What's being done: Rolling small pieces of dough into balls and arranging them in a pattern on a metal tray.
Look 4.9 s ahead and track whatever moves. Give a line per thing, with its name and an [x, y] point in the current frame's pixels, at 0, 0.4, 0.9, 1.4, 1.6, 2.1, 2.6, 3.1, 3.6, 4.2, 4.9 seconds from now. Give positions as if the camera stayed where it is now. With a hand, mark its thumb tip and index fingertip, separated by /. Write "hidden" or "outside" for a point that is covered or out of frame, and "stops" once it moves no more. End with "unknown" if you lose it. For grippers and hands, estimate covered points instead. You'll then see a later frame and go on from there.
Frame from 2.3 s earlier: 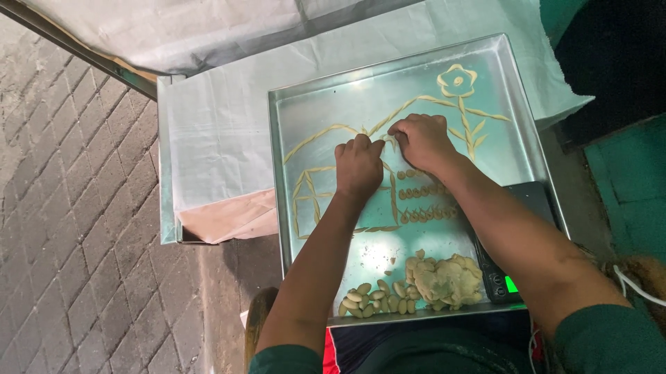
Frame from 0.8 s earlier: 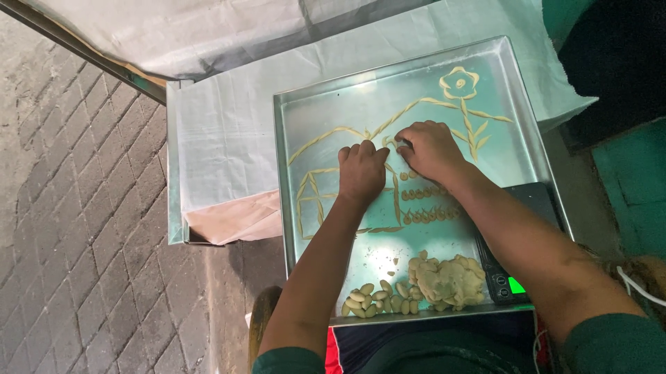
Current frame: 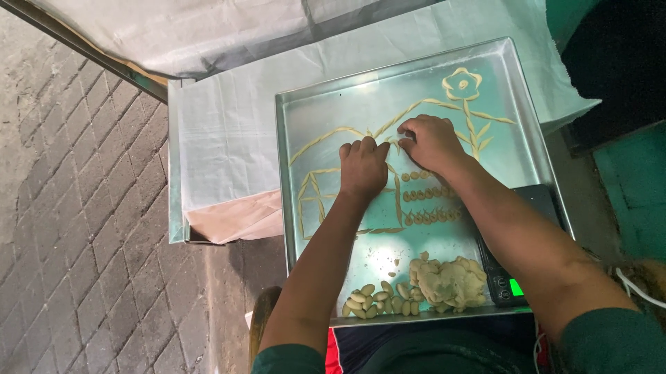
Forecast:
right hand: [400, 141]/[400, 131] [399, 141]/[400, 131] [402, 140]/[400, 131] [402, 140]/[400, 131] [403, 141]/[400, 131] [402, 145]/[400, 131] [403, 146]/[400, 132] [400, 152]/[403, 143] [397, 150]/[408, 144] [404, 155]/[407, 145] [408, 148]/[410, 143]

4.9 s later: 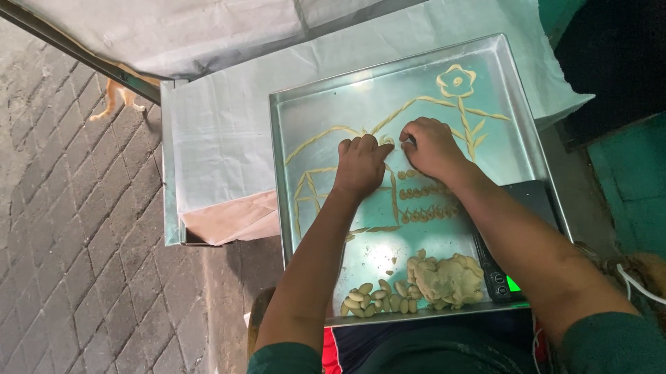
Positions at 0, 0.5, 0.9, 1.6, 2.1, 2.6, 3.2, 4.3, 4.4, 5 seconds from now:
large dough lump: [447, 279] [447, 279] [447, 279] [447, 279] [447, 279] [447, 279] [431, 281] [438, 286] [438, 287] [445, 285]
left hand: [377, 157]/[390, 149] [381, 162]/[391, 151] [387, 162]/[392, 155] [389, 162]/[392, 155] [389, 162]/[394, 152] [339, 147]/[341, 130] [329, 192]/[327, 180] [377, 208]/[384, 199] [382, 209]/[391, 202] [428, 237]/[440, 226]
right hand: [403, 147]/[405, 142] [402, 147]/[403, 141] [403, 145]/[403, 140] [402, 146]/[402, 140] [403, 142]/[404, 140] [416, 197]/[409, 189] [450, 290]/[446, 278] [459, 273]/[449, 269] [460, 273]/[450, 268] [468, 279]/[457, 280]

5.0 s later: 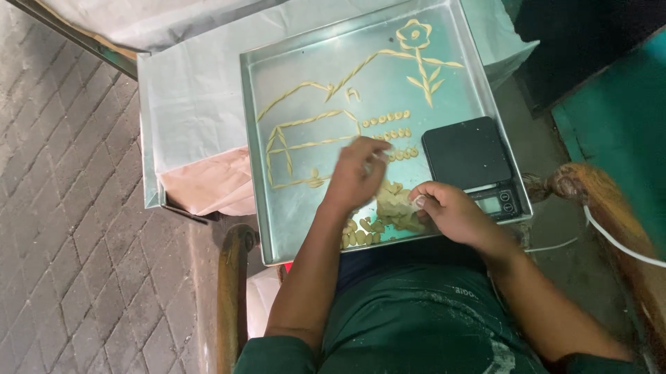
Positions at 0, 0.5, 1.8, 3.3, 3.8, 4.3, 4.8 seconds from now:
large dough lump: [399, 206] [417, 208] stops
small dough piece: [419, 202] [467, 159] stops
left hand: [381, 162]/[390, 150] [414, 205]/[421, 190] [398, 181]/[404, 165] [418, 181]/[420, 183] [405, 201]/[394, 205] [402, 179]/[385, 191] [403, 180]/[388, 190]
right hand: [420, 200]/[412, 205] [467, 158]/[463, 154] [489, 150]/[489, 137] [440, 164]/[442, 168] [474, 150]/[473, 148] [498, 138]/[496, 133] [478, 157]/[478, 146]

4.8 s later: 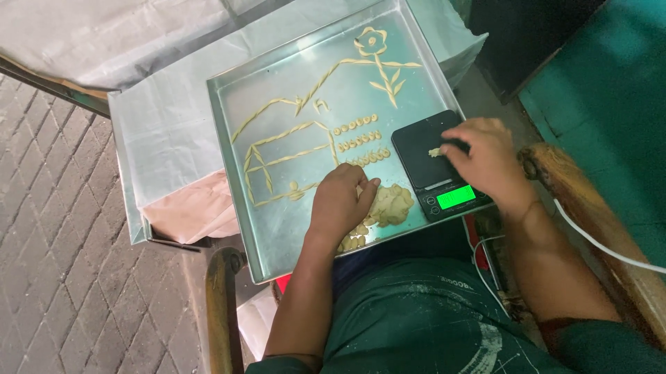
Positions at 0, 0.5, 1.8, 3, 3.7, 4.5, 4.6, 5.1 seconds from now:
small dough piece: [435, 153] [394, 176] [386, 183] [395, 174] [389, 186] [391, 177] [392, 176] [393, 171]
left hand: [376, 180]/[364, 193] [390, 179]/[388, 169] [388, 186]/[388, 175] [373, 174]/[385, 168] [382, 189]/[390, 185] [381, 181]/[391, 175] [377, 180]/[389, 174] [367, 177]/[376, 168]
right hand: [446, 149]/[445, 138] [402, 179]/[395, 172] [393, 186]/[392, 178] [400, 173]/[392, 166] [393, 183]/[386, 182] [392, 185]/[380, 178] [388, 189]/[377, 182] [395, 176]/[393, 165]

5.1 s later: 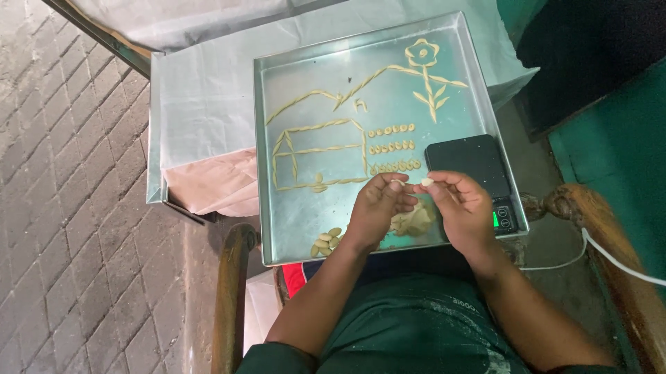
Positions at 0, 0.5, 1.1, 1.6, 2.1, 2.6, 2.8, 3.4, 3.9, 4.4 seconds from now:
small dough piece: [427, 182] [395, 205] hidden hidden [388, 184] [382, 190] [379, 192] [373, 124] [370, 107] [369, 106]
small dough piece: [401, 183] [396, 175] [390, 164] [394, 164] [373, 152] [383, 170] [377, 158] [329, 149] [314, 153] hidden
left hand: [398, 182]/[407, 176] [373, 168]/[394, 167] [359, 169]/[388, 162] [364, 185]/[392, 161] [326, 167]/[373, 153] [357, 166]/[391, 160] [336, 161]/[379, 152] [313, 146]/[332, 146] [302, 153]/[313, 152] [307, 152]/[314, 152]
right hand: [428, 187]/[427, 176] [398, 208]/[396, 201] [403, 176]/[419, 133] [425, 157]/[427, 110] [439, 137]/[428, 108] [377, 162]/[395, 117] [394, 150]/[400, 112] [375, 129]/[375, 124] [372, 103]/[372, 101] [373, 101]/[371, 101]

